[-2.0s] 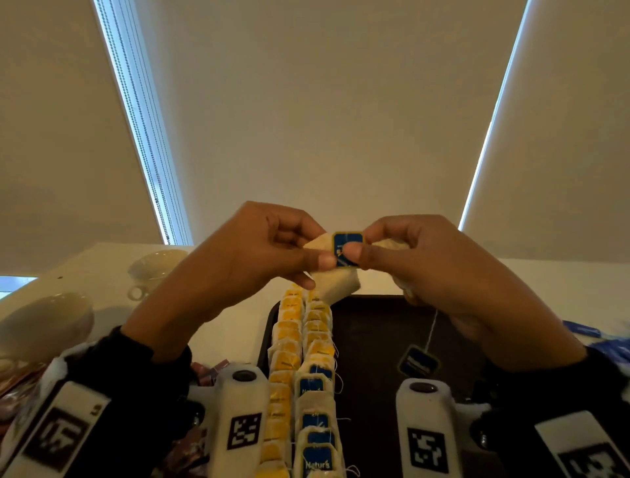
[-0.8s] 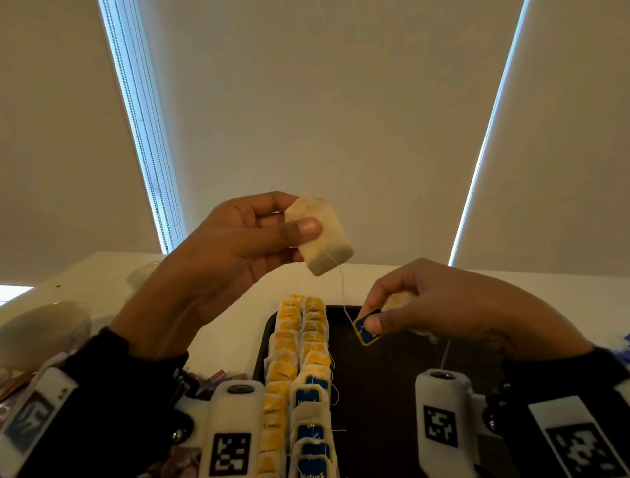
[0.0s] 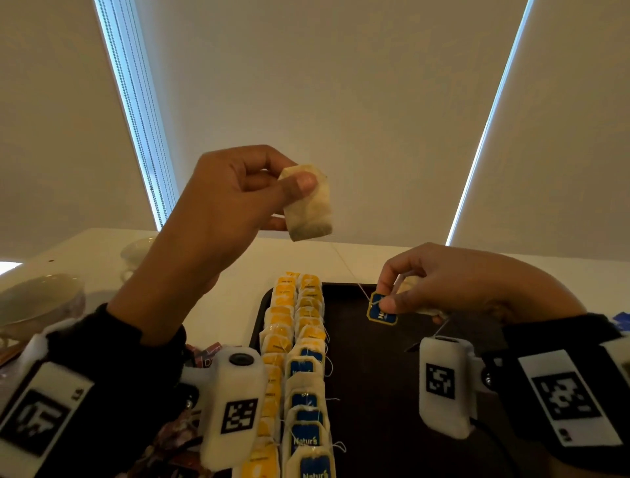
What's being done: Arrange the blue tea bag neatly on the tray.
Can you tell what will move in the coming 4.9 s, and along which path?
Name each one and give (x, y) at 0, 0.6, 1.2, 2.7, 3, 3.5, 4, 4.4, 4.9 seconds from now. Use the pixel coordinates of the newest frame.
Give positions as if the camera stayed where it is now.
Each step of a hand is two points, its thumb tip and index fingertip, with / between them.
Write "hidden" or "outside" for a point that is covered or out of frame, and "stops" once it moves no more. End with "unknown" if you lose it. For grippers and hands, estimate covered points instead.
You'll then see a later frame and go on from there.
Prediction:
tea bag with blue tag: (307, 203) (359, 302) (358, 276) (344, 256) (341, 252) (335, 245) (285, 197) (325, 213) (335, 289)
tea bag with blue tag: (415, 294) (414, 283) (403, 255) (430, 253) (431, 265) (442, 249) (448, 320) (406, 299) (428, 257)
left hand: (309, 173)/(312, 176) (374, 285)/(376, 287) (367, 260)/(375, 267) (349, 225)/(359, 233) (337, 212)/(354, 222) (330, 205)/(345, 211) (266, 158)/(280, 158) (321, 166)/(341, 177) (364, 260)/(365, 268)
right hand: (374, 305)/(377, 302) (361, 255)/(366, 262) (357, 210)/(362, 223) (373, 213)/(376, 220) (368, 232)/(374, 239) (387, 204)/(390, 215) (379, 311)/(367, 311) (350, 285)/(349, 287) (375, 224)/(376, 234)

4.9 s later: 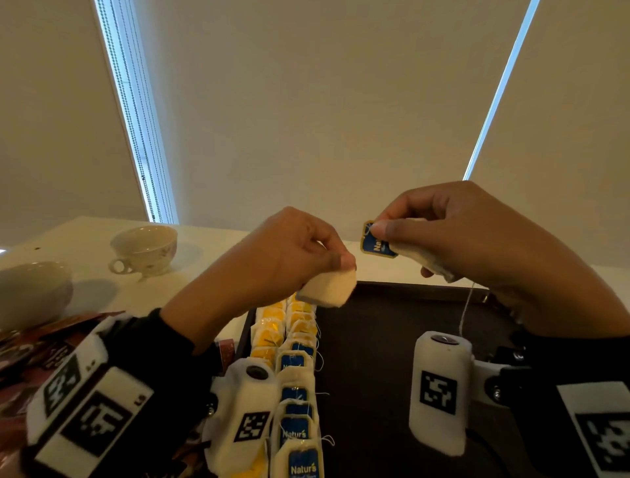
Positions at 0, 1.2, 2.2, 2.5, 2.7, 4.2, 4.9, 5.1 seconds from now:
tea bag with blue tag: (329, 284) (339, 238) (345, 233) (350, 234) (347, 227) (352, 220) (345, 239) (334, 259)
tea bag with blue tag: (421, 254) (423, 256) (425, 253) (416, 249) (405, 247) (404, 255) (405, 276) (412, 296)
left hand: (358, 256)/(359, 264) (347, 192)/(350, 206) (350, 190)/(371, 181) (354, 190)/(375, 180) (346, 187)/(365, 172) (341, 185)/(356, 179) (352, 213)/(350, 204) (344, 236)/(347, 234)
right hand: (371, 220)/(371, 230) (367, 213)/(370, 220) (365, 214)/(368, 216) (359, 209)/(363, 215) (356, 203)/(365, 212) (356, 209)/(361, 210) (336, 231)/(348, 242) (336, 265)/(346, 269)

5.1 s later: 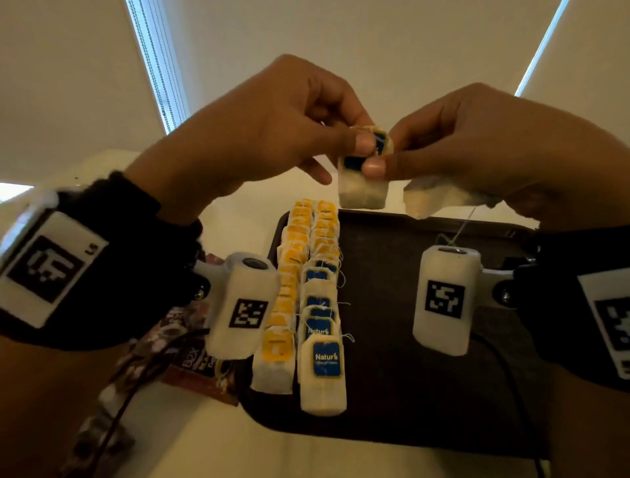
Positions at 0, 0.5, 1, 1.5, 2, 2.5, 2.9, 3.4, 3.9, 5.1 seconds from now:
tea bag with blue tag: (362, 172) (284, 365) (274, 374) (274, 369) (272, 367) (278, 360) stops
tea bag with blue tag: (443, 196) (517, 182) (521, 182) (509, 180) (472, 180) (395, 163) (342, 107) (325, 73) (333, 60) (338, 167)
left hand: (374, 139)/(377, 137) (307, 342)/(303, 335) (290, 351)/(281, 344) (300, 350)/(298, 323) (304, 368)/(316, 333) (399, 140)/(394, 156) (343, 82)/(348, 88) (322, 54)/(326, 69) (308, 26)/(324, 50) (360, 136)/(348, 130)
right hand: (366, 164)/(375, 174) (448, 127)/(414, 145) (468, 136)/(411, 144) (447, 129)/(409, 145) (406, 113)/(390, 148) (370, 63)/(342, 140) (384, 148)/(364, 171) (362, 175)/(347, 194) (362, 208)/(346, 202) (375, 146)/(370, 146)

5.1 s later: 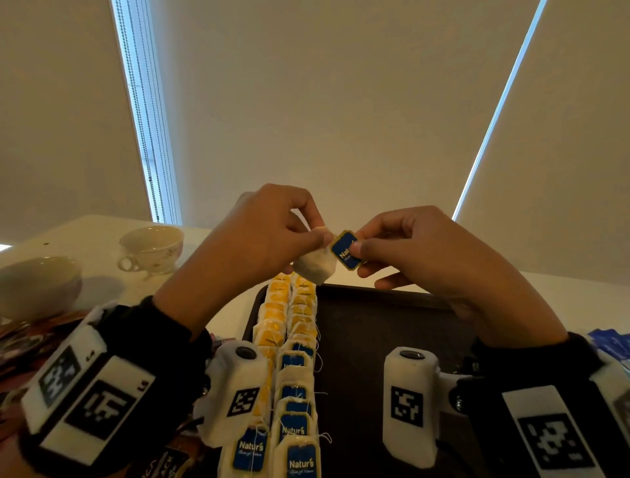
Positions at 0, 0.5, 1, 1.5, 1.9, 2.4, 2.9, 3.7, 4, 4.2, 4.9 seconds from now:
tea bag with blue tag: (317, 258) (333, 251) (344, 225) (333, 228) hidden hidden hidden hidden hidden hidden hidden
left hand: (336, 231)/(326, 226) (341, 213)/(338, 218) (338, 196)/(345, 200) (338, 206)/(341, 213) unknown
right hand: (350, 241)/(345, 242) (352, 240)/(354, 238) (344, 222)/(346, 223) (338, 227)/(343, 224) unknown

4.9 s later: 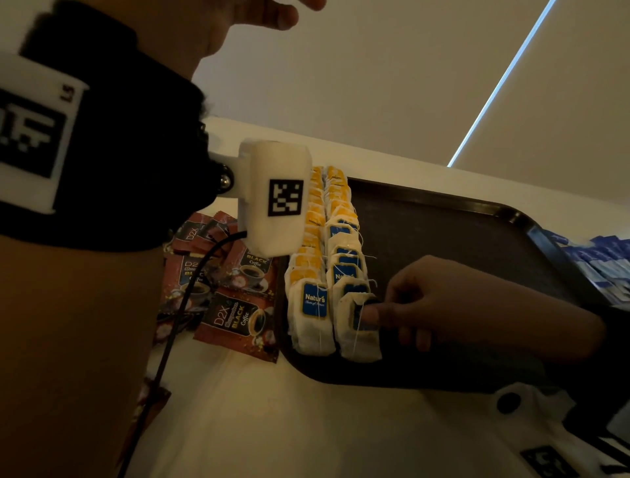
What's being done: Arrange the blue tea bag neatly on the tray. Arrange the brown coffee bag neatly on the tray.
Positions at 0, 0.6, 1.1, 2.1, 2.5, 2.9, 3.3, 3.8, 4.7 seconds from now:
brown coffee sachet: hidden hidden (176, 298) (186, 294) (135, 382) (138, 386) (142, 394) (142, 394) hidden
bunch of brown coffee sachets: (219, 242) (219, 242) (219, 242) (219, 242) (219, 242) (219, 242) (245, 245) (231, 203) (451, 66)

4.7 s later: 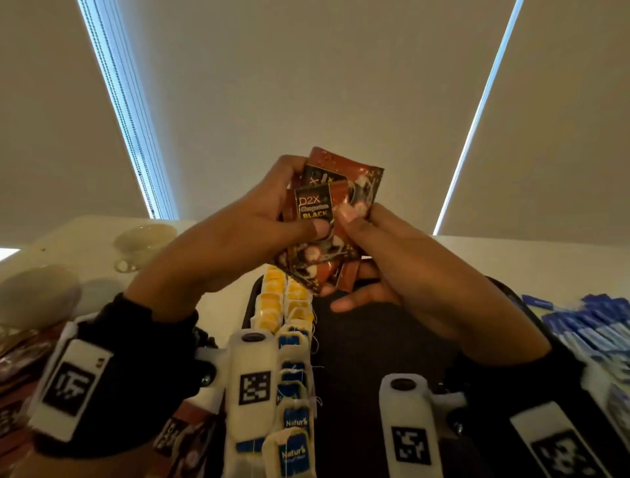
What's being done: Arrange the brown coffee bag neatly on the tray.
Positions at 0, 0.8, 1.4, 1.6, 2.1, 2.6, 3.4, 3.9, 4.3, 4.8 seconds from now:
bunch of brown coffee sachets: (330, 217) (332, 229) (292, 199) (279, 192) (266, 183) (276, 198) (286, 243) (288, 244) (287, 244) (292, 250)
brown coffee sachet: (321, 219) (337, 247) (377, 248) (360, 281) (332, 275) (330, 276) (316, 298) stops
brown coffee sachet: hidden hidden hidden hidden hidden hidden (338, 445) (346, 461) (349, 350) (351, 295)
left hand: (330, 224)/(330, 170) (346, 261)/(344, 186) (295, 192)/(292, 158) (282, 182)/(277, 148) (265, 171)/(260, 136) (281, 191)/(276, 156) (301, 232)/(307, 202) (299, 232)/(307, 202) (302, 232)/(308, 202) (306, 238)/(313, 206)
right hand: (336, 203)/(323, 206) (351, 227)/(356, 217) (392, 230)/(394, 225) (368, 262)/(370, 258) (341, 263)/(346, 264) (328, 261)/(341, 254) (313, 237)/(323, 224) (336, 443)/(341, 408) (354, 354)/(341, 335) (333, 283)/(334, 271)

